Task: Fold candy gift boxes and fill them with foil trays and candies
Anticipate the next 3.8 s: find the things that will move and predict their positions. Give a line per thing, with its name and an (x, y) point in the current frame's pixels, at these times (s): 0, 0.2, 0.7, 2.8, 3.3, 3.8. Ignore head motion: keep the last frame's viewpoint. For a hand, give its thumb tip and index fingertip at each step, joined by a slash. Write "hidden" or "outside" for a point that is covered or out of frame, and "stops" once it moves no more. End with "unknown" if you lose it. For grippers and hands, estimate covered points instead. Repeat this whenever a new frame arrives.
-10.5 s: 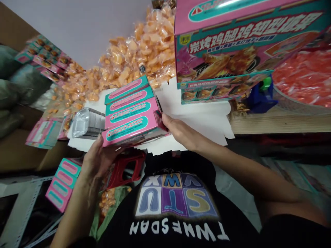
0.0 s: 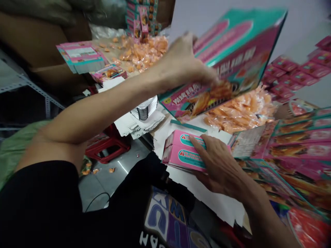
pair of teal-sided candy boxes: (225, 65) (202, 111) hidden (225, 96) (199, 93) (199, 93)
pair of pink-sided candy boxes: (192, 152) (193, 153) (188, 150) (216, 131) (194, 118) (194, 118)
left hand: (214, 81)/(207, 59) (210, 115)/(205, 102) unknown

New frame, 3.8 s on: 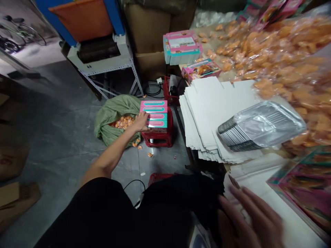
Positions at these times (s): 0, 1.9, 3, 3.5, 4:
pair of pink-sided candy boxes: (154, 107) outside outside hidden outside
pair of teal-sided candy boxes: (155, 121) outside outside outside outside
left hand: (149, 130)/(149, 115) outside outside unknown

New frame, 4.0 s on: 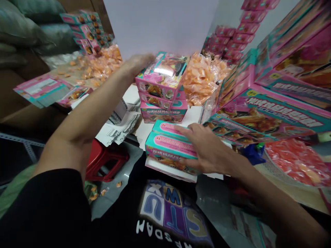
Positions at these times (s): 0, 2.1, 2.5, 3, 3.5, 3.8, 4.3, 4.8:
pair of pink-sided candy boxes: (163, 77) (207, 126) (166, 162) (180, 151) (182, 152) (190, 156) (184, 154) (192, 157)
pair of teal-sided candy boxes: (175, 146) hidden (183, 122) stops
left hand: (156, 56)/(155, 62) (167, 155)/(166, 103) (153, 175)/(172, 132) (166, 163)/(186, 130) (169, 165)/(192, 135) (176, 170)/(199, 140) (173, 164)/(189, 143) (197, 174)/(202, 151)
right hand: (177, 158)/(173, 128) (201, 149)/(227, 95) (222, 165)/(218, 145) (206, 167)/(203, 145) (203, 168)/(203, 143) (211, 168)/(213, 144) (199, 186)/(197, 148) (211, 178)/(220, 141)

